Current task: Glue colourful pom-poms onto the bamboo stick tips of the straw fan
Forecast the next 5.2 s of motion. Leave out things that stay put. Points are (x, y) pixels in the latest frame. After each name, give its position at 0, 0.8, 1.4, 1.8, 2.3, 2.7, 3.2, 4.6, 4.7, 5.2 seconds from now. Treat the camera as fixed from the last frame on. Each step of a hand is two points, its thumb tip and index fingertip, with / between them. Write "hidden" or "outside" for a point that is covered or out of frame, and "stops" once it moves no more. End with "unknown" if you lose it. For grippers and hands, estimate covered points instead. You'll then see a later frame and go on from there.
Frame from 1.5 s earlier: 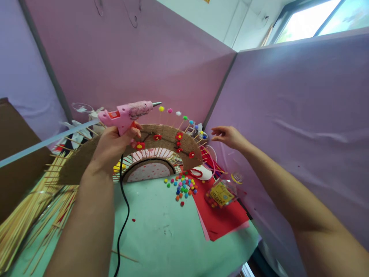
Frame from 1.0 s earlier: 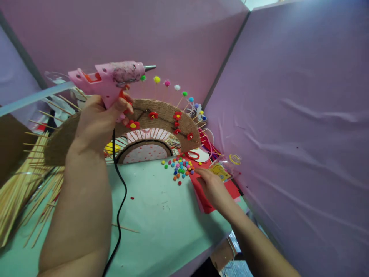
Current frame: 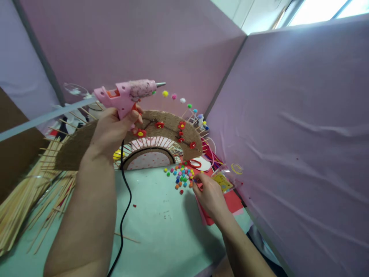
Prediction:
purple-blue pom-pom: (195, 178) (181, 98) (165, 83) (166, 83) (166, 83) (165, 82) (165, 83) (212, 131) stops
left hand: (142, 110)/(140, 113) (141, 114)/(138, 115) (139, 112)/(138, 118) (140, 113)/(137, 120) (139, 114)/(136, 123) (138, 113)/(136, 125) (139, 112)/(135, 123) (140, 116)/(138, 114) stops
right hand: (195, 181)/(193, 180) (180, 103)/(181, 98) (165, 89)/(168, 86) (165, 90)/(168, 86) (165, 90)/(168, 86) (165, 90)/(168, 86) (165, 90)/(167, 86) (211, 132)/(212, 131) (210, 132)/(210, 131) (209, 133)/(209, 132)

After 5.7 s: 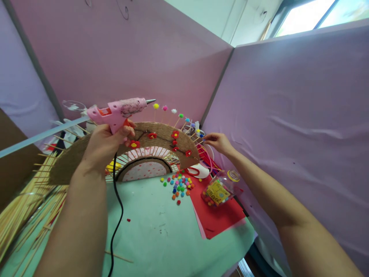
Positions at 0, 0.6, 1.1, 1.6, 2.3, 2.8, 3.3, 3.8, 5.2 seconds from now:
right hand: (202, 142)/(203, 140) (203, 141)/(201, 141) (203, 142)/(202, 143) (201, 140)/(202, 144) (201, 141)/(203, 144) (217, 137)/(217, 133) (195, 185)/(190, 187) (186, 185)/(183, 186) (175, 169)/(175, 167)

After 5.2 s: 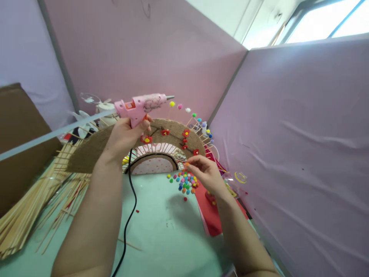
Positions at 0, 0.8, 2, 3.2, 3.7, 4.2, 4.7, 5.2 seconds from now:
orange pom-pom: (186, 165) (183, 110) (177, 103) (176, 103) (177, 104) (175, 101) (176, 100) (181, 100)
left hand: (152, 120)/(150, 122) (150, 121)/(150, 123) (151, 124)/(147, 130) (151, 124)/(147, 131) (151, 124)/(146, 132) (151, 122)/(149, 123) (152, 122)/(149, 125) (152, 123)/(151, 121)
right hand: (187, 165)/(186, 163) (183, 109)/(183, 109) (175, 105)/(177, 100) (175, 105)/(177, 101) (176, 106)/(177, 101) (176, 104)/(177, 100) (174, 103)/(176, 100) (181, 101)/(183, 100)

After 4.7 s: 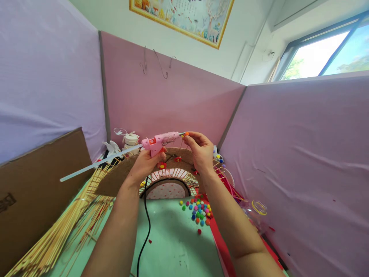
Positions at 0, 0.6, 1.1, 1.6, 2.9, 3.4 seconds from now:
orange pom-pom: (187, 134) (191, 133) (112, 198) (98, 179) (138, 187) (140, 188)
right hand: (185, 136)/(187, 133) (191, 134)/(193, 133) (114, 200)/(112, 198) (97, 180)/(88, 177) (142, 188)/(137, 189) (142, 186)/(139, 189)

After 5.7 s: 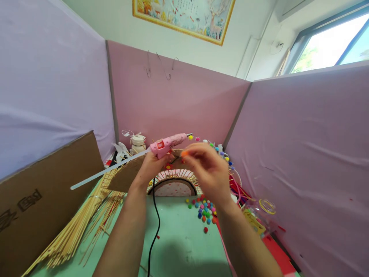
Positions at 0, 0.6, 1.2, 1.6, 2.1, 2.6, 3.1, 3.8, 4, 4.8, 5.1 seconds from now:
orange pom-pom: (184, 154) (198, 138) (196, 138) (196, 139) (196, 139) (197, 139) (214, 142) (243, 171) (239, 171) (235, 172) (235, 171)
right hand: (186, 156)/(185, 155) (198, 139)/(198, 138) (196, 139)/(196, 138) (196, 139)/(196, 139) (196, 140)/(197, 139) (197, 140)/(198, 139) (215, 143)/(216, 142) (242, 172)/(243, 172) (239, 173)/(239, 172) (236, 173)/(235, 172) (235, 173)/(234, 172)

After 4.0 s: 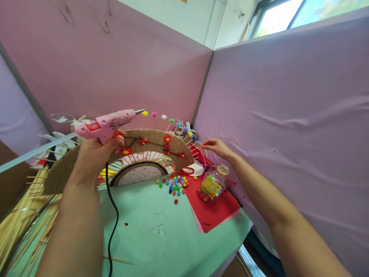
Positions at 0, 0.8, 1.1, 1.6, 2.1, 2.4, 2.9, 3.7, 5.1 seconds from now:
right hand: (202, 147)/(202, 146) (199, 148)/(199, 147) (198, 148)/(198, 147) (197, 146)/(197, 149) (196, 147)/(197, 149) (195, 145)/(198, 151) (197, 148)/(195, 146) (198, 148)/(197, 148) (187, 195)/(189, 204)

